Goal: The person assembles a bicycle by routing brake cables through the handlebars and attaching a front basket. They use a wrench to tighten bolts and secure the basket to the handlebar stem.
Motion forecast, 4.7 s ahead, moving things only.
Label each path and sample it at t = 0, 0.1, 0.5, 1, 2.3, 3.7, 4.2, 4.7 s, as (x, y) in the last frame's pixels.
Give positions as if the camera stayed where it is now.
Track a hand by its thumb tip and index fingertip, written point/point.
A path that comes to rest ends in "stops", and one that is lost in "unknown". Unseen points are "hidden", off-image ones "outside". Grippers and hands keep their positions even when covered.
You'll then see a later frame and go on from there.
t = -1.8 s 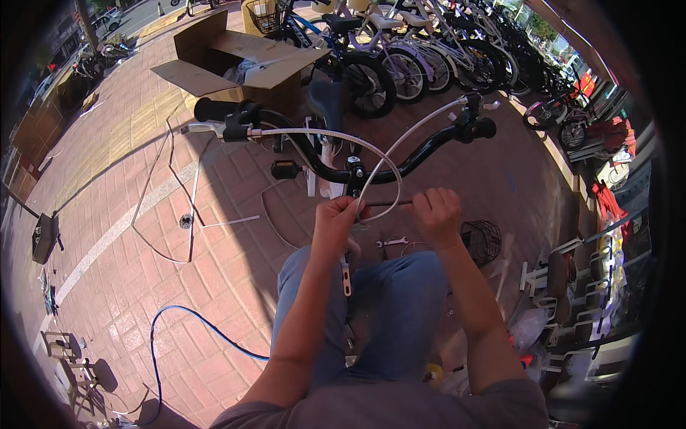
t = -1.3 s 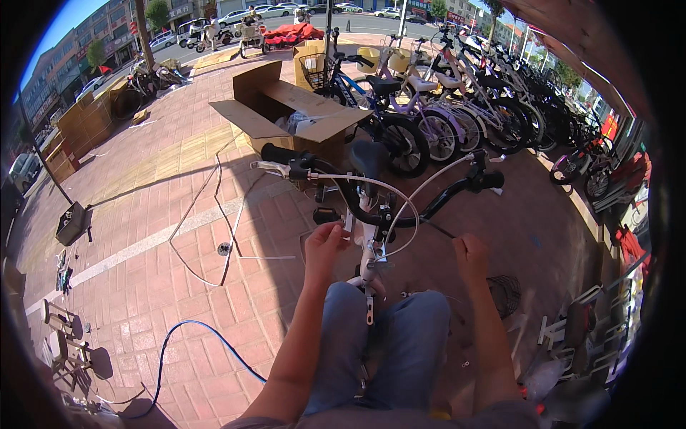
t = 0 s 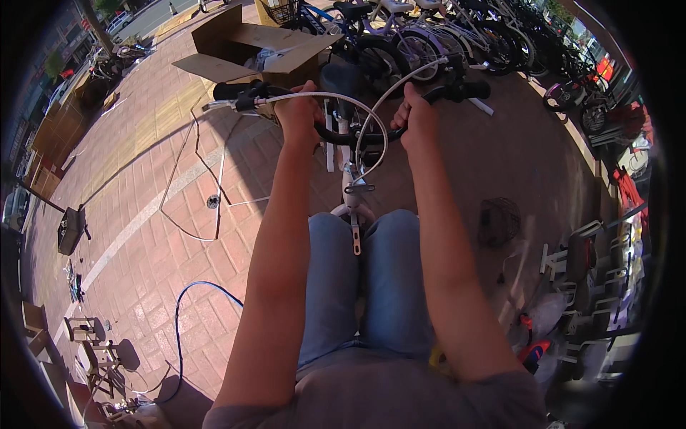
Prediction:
pink child's bicycle with black handlebar: (352, 145) (354, 147) (348, 155) (316, 164) (353, 146) (341, 137) stops
large dark hex key: hidden hidden hidden (397, 260) (425, 241) (327, 96) (326, 101) (322, 108)
left hand: (311, 80)/(314, 86) (307, 84)/(311, 89) (293, 82)/(290, 103) (241, 87)/(249, 91) (289, 92)/(298, 98) (296, 94)/(309, 98) stops
right hand: (407, 81)/(412, 107) (407, 84)/(410, 111) (415, 120)/(409, 118) (409, 294)/(408, 295) (426, 223)/(423, 216) (337, 112)/(343, 111) (332, 116)/(336, 115) (330, 116)/(330, 119)

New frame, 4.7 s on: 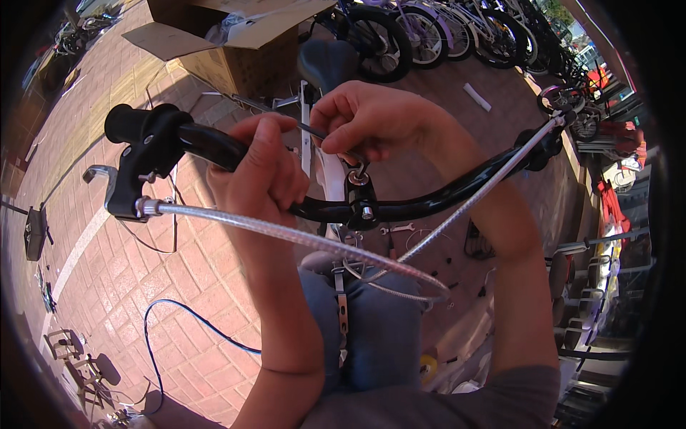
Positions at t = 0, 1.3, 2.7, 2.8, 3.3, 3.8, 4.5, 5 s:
pink child's bicycle with black handlebar: (349, 212) (346, 224) (364, 185) (365, 186) (364, 182) (333, 211) stops
large dark hex key: (309, 129) (336, 142) (447, 173) (456, 192) (528, 168) hidden hidden hidden
thin silver hex key: (370, 298) (370, 298) (370, 298) (370, 298) (370, 298) (370, 298) (370, 298) (411, 291)
left hand: (254, 121)/(285, 120) (241, 129)/(259, 160) (303, 86)/(302, 112) (302, 88)/(302, 112) (307, 104)/(300, 107) outside (382, 332)/(399, 313) (376, 332)/(391, 323)
right hand: (323, 147)/(320, 145) (276, 92)/(300, 115) (443, 175)/(445, 185) (443, 207)/(436, 223) (505, 174)/(482, 170) (401, 330)/(401, 331) (381, 323)/(385, 318) (360, 308)/(361, 305)

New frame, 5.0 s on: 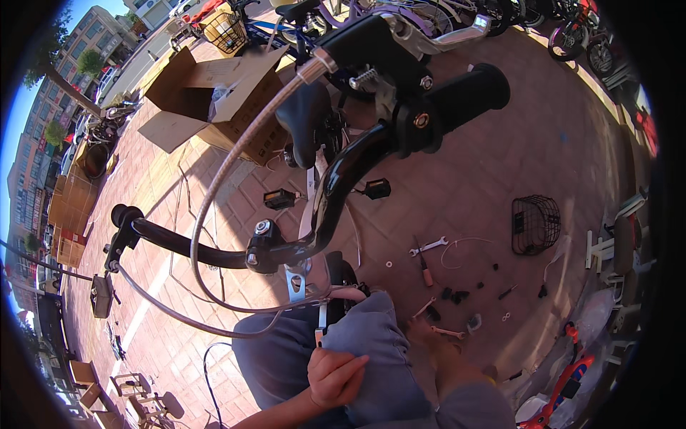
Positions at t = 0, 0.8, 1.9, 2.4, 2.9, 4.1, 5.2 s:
pink child's bicycle with black handlebar: (287, 255) (282, 239) outside outside (269, 262) (265, 263) (269, 258)
thin silver hex key: (439, 312) (543, 263) (433, 62) (448, 89) (434, 97) (456, 84) (495, 82)
left hand: (358, 365)/(365, 357) (440, 144)/(426, 123) unknown
right hand: (410, 334)/(411, 331) (546, 280)/(543, 260) (445, 59)/(427, 58) (463, 79)/(448, 77) (450, 94)/(435, 78) (492, 83)/(473, 65) (520, 65)/(559, 89)

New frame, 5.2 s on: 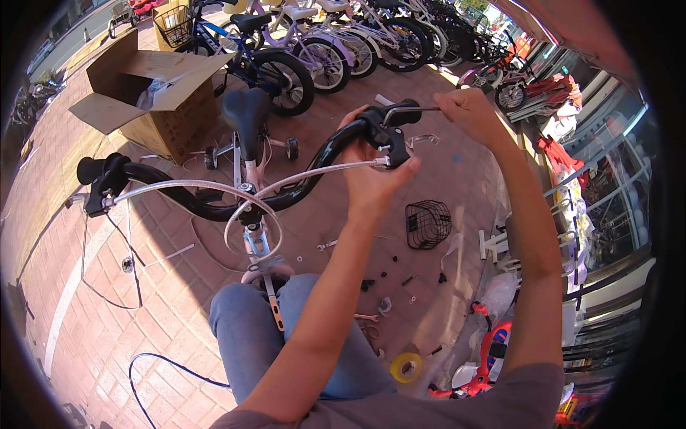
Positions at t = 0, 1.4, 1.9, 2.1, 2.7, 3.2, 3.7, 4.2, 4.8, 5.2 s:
pink child's bicycle with black handlebar: (251, 212) (250, 212) (254, 215) (252, 213) (259, 209) (213, 233) (239, 226) (226, 222) (223, 226) (223, 228)
thin silver hex key: (412, 109) (373, 102) (429, 127) (398, 139) (370, 74) (346, 29) (148, 82) (154, 136) (144, 134) (170, 119)
left hand: (418, 161)/(366, 108) (420, 165)/(367, 110) (420, 165)/(370, 110) (415, 155)/(370, 108) (420, 151)/(384, 117) (304, 283)/(315, 232) (104, 194)/(132, 148) (115, 210)/(130, 153) (113, 206)/(129, 150) (111, 204)/(130, 148)
right hand: (431, 101)/(454, 116) (300, 84)/(310, 78) (464, 145)/(480, 167) (403, 180)/(421, 190) (328, 125)/(336, 111) (367, 67)/(359, 48) (174, 92)/(174, 85) (171, 123)/(169, 117) (160, 114)/(157, 112) (212, 101)/(200, 94)

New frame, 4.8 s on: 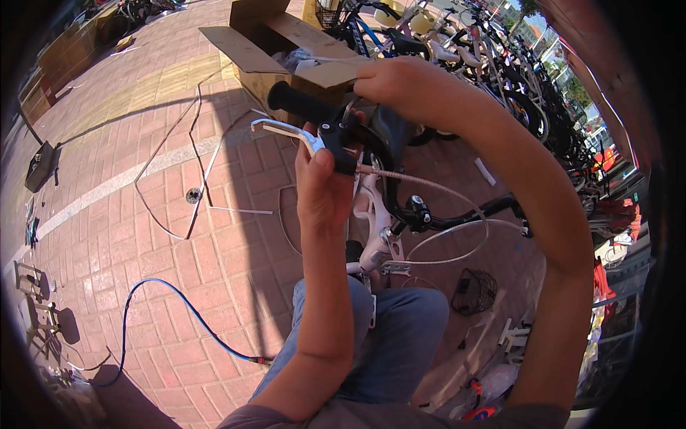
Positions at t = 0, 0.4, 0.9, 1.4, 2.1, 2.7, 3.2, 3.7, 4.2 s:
pink child's bicycle with black handlebar: (392, 222) (393, 223) (385, 231) (397, 223) (404, 221) (381, 243) (406, 221) (389, 233) (390, 228)
thin silver hex key: (352, 104) (377, 107) (347, 124) (355, 100) (331, 101) (333, 98) (335, 96) (383, 147) (346, 116)
right hand: (379, 99)/(375, 94) (425, 119)/(415, 105) (365, 206)/(353, 193) (368, 81)/(382, 85) (300, 74)/(298, 70) (340, 188)/(357, 182) (341, 66)/(342, 62) (398, 192)/(421, 195) (371, 188)/(363, 173)

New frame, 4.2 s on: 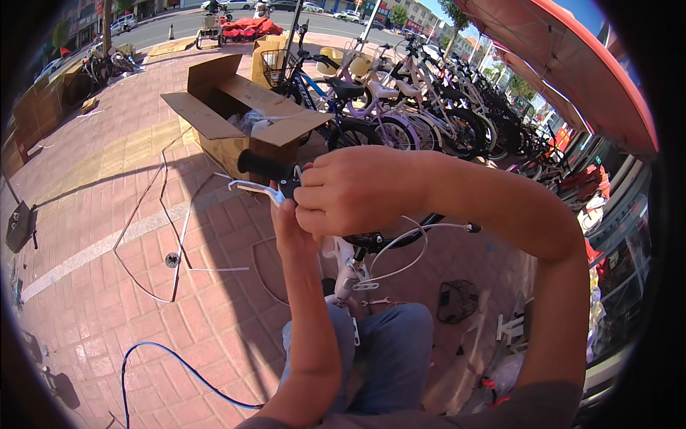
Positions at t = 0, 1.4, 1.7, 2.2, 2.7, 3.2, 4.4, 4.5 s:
pink child's bicycle with black handlebar: (352, 255) (361, 244) (361, 247) (363, 247) (365, 249) (362, 246) hidden hidden
thin silver hex key: (297, 172) (290, 170) (301, 159) (324, 139) (311, 179) (404, 144) (463, 197) (463, 197)
left hand: (283, 200)/(280, 172) (280, 204)/(284, 169) (274, 203)/(281, 173) (285, 190)/(283, 165) (272, 194)/(286, 167) (265, 214)/(289, 162) unknown
right hand: (324, 221)/(316, 211) (298, 174)/(298, 158) (290, 178)/(310, 175) (324, 143)/(340, 171) (320, 173)/(320, 167) (420, 150)/(411, 138) (471, 192)/(462, 186) (470, 191)/(461, 184)

